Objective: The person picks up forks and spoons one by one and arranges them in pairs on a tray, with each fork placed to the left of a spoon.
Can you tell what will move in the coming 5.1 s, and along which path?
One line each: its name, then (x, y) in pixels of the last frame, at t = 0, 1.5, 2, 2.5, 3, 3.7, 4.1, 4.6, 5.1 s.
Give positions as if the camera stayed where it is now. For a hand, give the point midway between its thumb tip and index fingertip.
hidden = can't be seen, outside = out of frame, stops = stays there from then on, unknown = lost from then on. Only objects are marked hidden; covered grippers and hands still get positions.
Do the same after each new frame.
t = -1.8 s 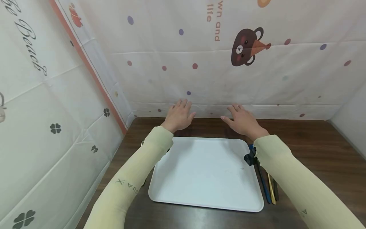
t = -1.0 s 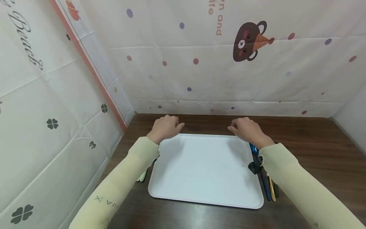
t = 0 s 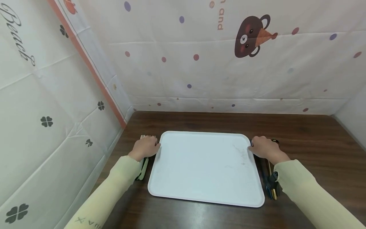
green-handled fork: (146, 161) (147, 158) (153, 155) (161, 158) stops
light-blue-handled fork: (144, 146) (144, 146) (144, 146) (144, 146) (144, 146) (144, 146) (144, 146) (144, 146) (142, 157)
left hand: (157, 148) (147, 163) (152, 160) (158, 163) (159, 161) (142, 164) stops

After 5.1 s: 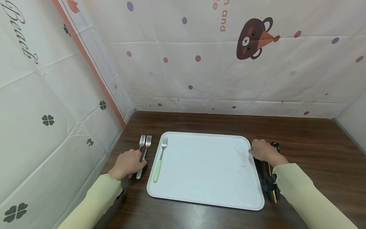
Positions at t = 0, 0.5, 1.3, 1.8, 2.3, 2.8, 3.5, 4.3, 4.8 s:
black long spoon: (275, 146) (275, 146) (275, 146) (275, 146) (275, 146) (276, 170) (274, 164) (226, 158) (206, 160)
light-blue-handled fork: (144, 158) (150, 155) (151, 155) (149, 157) (137, 153) stops
left hand: (141, 165) (147, 162) (145, 163) (145, 165) (151, 159) (155, 159) (158, 160) (155, 161) (155, 162)
right hand: (254, 153) (254, 152) (260, 154) (268, 156) (279, 162) (279, 163) (275, 158) (226, 152) (207, 155)

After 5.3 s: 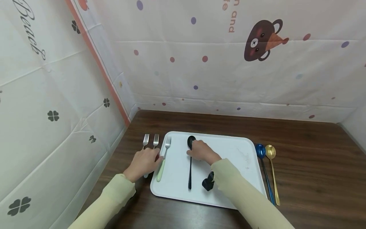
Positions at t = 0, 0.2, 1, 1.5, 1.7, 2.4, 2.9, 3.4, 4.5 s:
black long spoon: (190, 162) (185, 162) (175, 160) stops
right hand: (191, 155) (186, 154) (177, 152) (178, 153) (179, 154) (196, 150) (225, 148) (255, 153) (259, 157)

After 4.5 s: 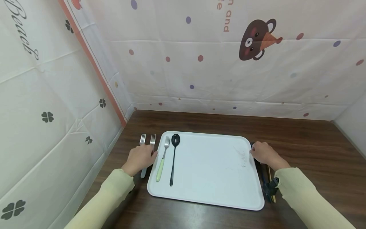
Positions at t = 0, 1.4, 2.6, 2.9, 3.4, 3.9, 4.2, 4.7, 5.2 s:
light-blue-handled fork: (149, 156) (149, 156) (150, 155) (154, 154) (162, 155) (171, 155) (175, 155) (184, 156) (190, 159)
left hand: (154, 156) (147, 160) (149, 159) (152, 158) (160, 159) (168, 159) (174, 159) (182, 160) (188, 163)

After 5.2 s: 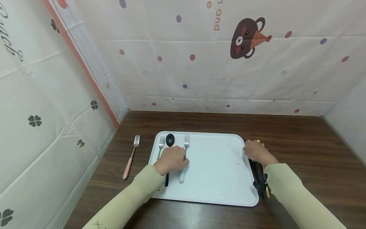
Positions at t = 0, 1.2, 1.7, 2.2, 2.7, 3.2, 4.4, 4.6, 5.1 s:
left hand: (183, 162) (189, 164) (186, 158) (174, 153) (158, 151) (152, 152) stops
right hand: (248, 152) (248, 152) (248, 152) (248, 152) (248, 151) (248, 152) (252, 152) (254, 153) (254, 159)

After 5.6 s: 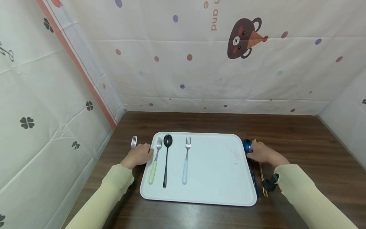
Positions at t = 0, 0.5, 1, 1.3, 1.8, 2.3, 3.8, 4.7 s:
blue long spoon: (252, 169) (253, 169) (253, 168) (249, 168) (239, 167) (227, 165) (214, 163) (202, 163)
right hand: (252, 159) (252, 158) (252, 159) (248, 158) (237, 157) (226, 156) (214, 154) (202, 154)

